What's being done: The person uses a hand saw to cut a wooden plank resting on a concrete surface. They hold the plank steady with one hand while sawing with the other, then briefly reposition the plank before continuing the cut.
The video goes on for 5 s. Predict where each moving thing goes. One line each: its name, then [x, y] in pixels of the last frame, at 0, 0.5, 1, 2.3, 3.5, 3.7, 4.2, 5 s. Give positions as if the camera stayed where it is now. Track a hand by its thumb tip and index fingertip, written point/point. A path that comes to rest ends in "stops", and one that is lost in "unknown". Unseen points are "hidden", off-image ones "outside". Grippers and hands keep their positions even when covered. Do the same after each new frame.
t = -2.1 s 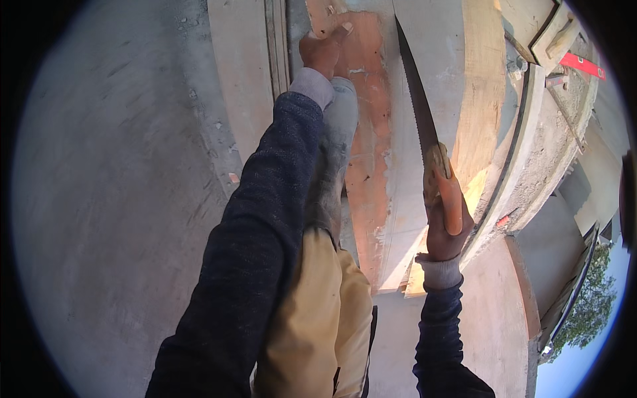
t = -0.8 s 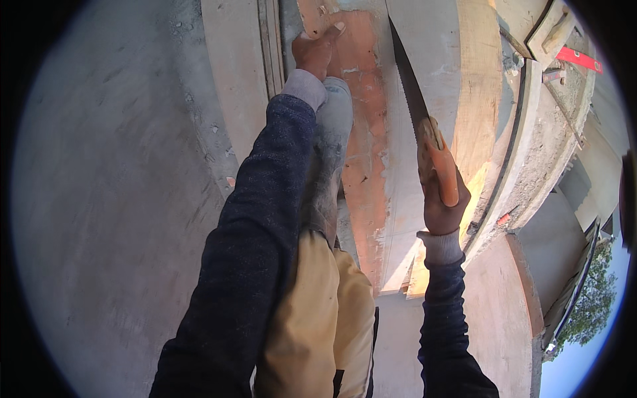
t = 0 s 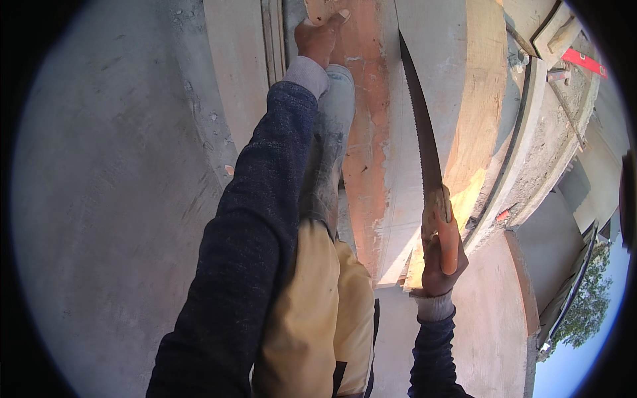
hand saw with orange handle: [430, 167] [425, 119] [430, 85] [429, 99] [429, 114] [423, 123] [422, 171] [419, 139]
left hand: [347, 18]/[332, 15] [350, 18]/[336, 14] [360, 17]/[345, 14] [348, 17]/[324, 15] [342, 21]/[331, 19] [342, 17]/[329, 16] [337, 15]/[328, 16] [334, 12]/[326, 12]
right hand: [438, 221]/[441, 191] [434, 162]/[438, 146] [432, 134]/[436, 117] [432, 136]/[437, 117] [425, 192]/[430, 172] [423, 184]/[431, 167] [428, 220]/[433, 196] [426, 191]/[432, 167]

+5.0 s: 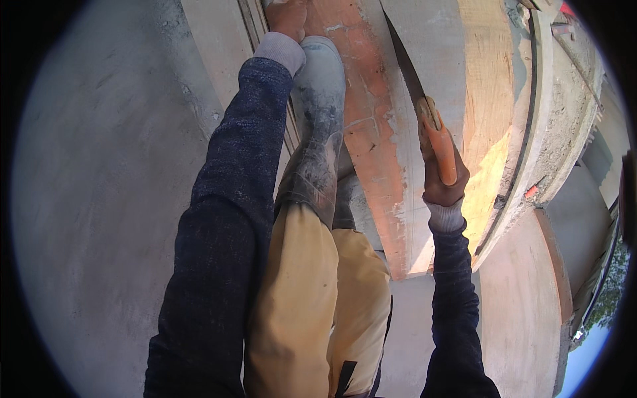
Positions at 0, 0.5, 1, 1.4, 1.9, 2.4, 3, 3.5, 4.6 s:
hand saw with orange handle: [423, 101] [429, 141] [435, 176] [434, 174] [434, 178] [439, 187] [433, 126] [430, 104] [415, 103]
right hand: [439, 160]/[442, 131] [441, 193]/[444, 170] [437, 221]/[445, 200] [436, 214]/[436, 196] [438, 223]/[441, 205] [445, 232]/[451, 209] [439, 183]/[444, 159] [432, 165]/[440, 141] [416, 144]/[428, 120]

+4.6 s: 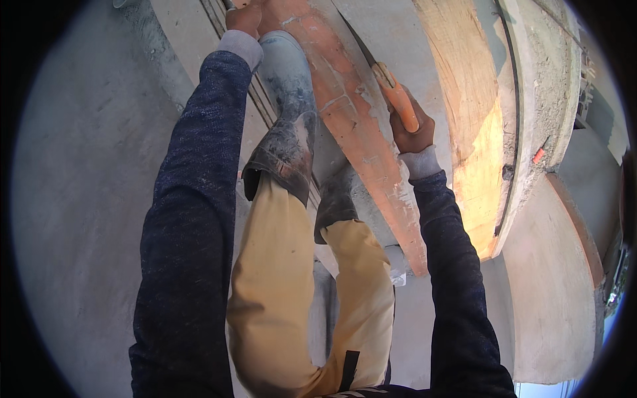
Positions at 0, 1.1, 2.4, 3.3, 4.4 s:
hand saw with orange handle: [383, 75] [400, 78] stops
grey and orange plywood plank: [373, 90] [406, 174] [409, 210] [421, 222] [418, 219]
light grey concrete block: [396, 265] [396, 265] [386, 266] [386, 251] [361, 232]
left hand: outside/[250, 6] [295, 85]/[282, 70] [371, 165]/[369, 158] [387, 184]/[384, 172] [390, 188]/[390, 174]
right hand: [394, 113]/[398, 86] [368, 243]/[382, 235] [402, 278]/[385, 287] [400, 254]/[389, 262] [375, 250]/[390, 247]

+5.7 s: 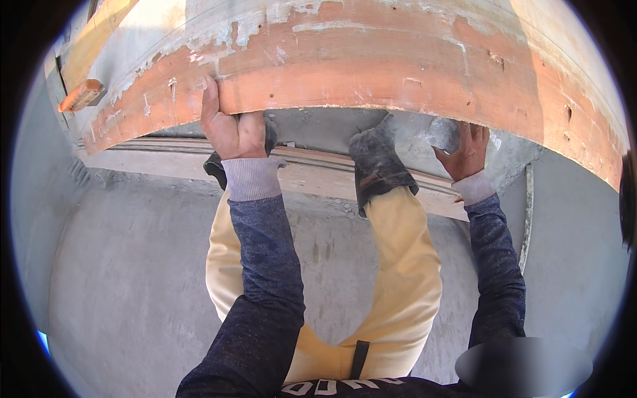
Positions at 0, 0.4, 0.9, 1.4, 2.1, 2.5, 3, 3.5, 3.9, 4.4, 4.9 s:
hand saw with orange handle: [84, 96] [84, 96] [84, 96] [84, 96] [84, 96] [84, 96] [84, 96] [84, 96] [75, 110] [70, 104] [67, 114]
grey and orange plywood plank: [328, 25] [324, 22] [288, 24] [233, 18] [177, 32] [184, 37] [185, 33] [136, 63] [124, 67] [123, 66] [125, 73]
left hand: [203, 81]/[211, 67] [210, 82]/[220, 67] [239, 85]/[247, 72] [269, 66]/[278, 58] [130, 120]/[157, 124] [111, 121]/[147, 122] [117, 120]/[146, 121] [109, 114]/[118, 143] [108, 106]/[117, 140] [105, 104]/[102, 124] [105, 105]/[101, 124]
right hand: [438, 142]/[455, 107] [413, 107]/[417, 88] [463, 186]/[459, 143] [386, 77]/outside [396, 81]/outside [391, 88]/[400, 1] [392, 81]/outside [90, 102]/[72, 77] [74, 122]/[62, 113] [46, 138]/[46, 127] [38, 150]/[42, 139]

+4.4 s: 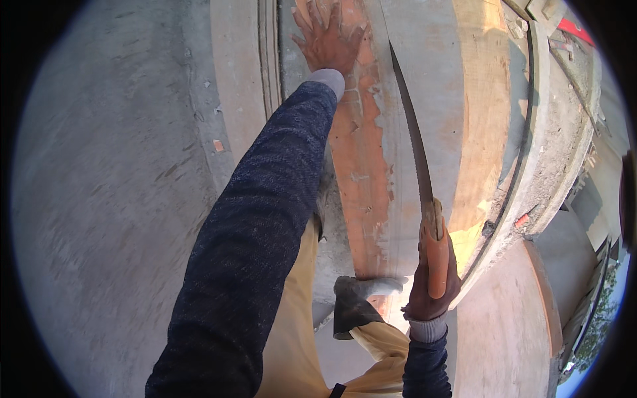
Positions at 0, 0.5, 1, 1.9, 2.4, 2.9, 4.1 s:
hand saw with orange handle: [424, 179] [421, 196] [424, 186] [410, 109] [424, 210] [423, 156] [416, 181]
grey and orange plywood plank: [396, 124] [390, 124] [390, 127] [392, 133] [395, 138] [396, 137] [389, 139]
right hand: [425, 241]/[437, 214] [427, 254]/[434, 225] [428, 231]/[432, 200] [411, 152]/[422, 125] [425, 268]/[435, 244] [421, 227]/[434, 201] [419, 231]/[423, 207]

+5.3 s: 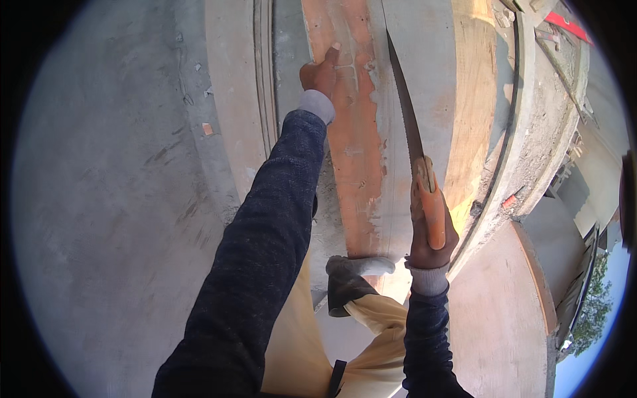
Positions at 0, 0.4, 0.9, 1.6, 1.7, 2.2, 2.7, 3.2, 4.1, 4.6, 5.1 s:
hand saw with orange handle: [417, 149] [412, 121] [415, 150] [420, 83] [417, 86] [413, 124] [413, 172] [419, 198] [413, 201] [418, 207] [418, 195]
left hand: [342, 48]/[336, 61] [340, 43]/[334, 56] [338, 43]/[328, 57] [345, 41]/[341, 56] [346, 45]/[342, 59] [337, 40]/[334, 56] [336, 43]/[331, 56] [333, 40]/[328, 55] [332, 40]/[325, 52] [336, 40]/[330, 53] [337, 41]/[330, 52]
right hand: [427, 200]/[431, 172] [420, 178]/[425, 153] [431, 210]/[433, 184] [423, 148]/[429, 124] [418, 143]/[425, 121] [416, 175]/[425, 156] [423, 216]/[425, 192] [428, 250]/[427, 222] [421, 251]/[419, 228] [424, 250]/[424, 224] [424, 236]/[426, 214]

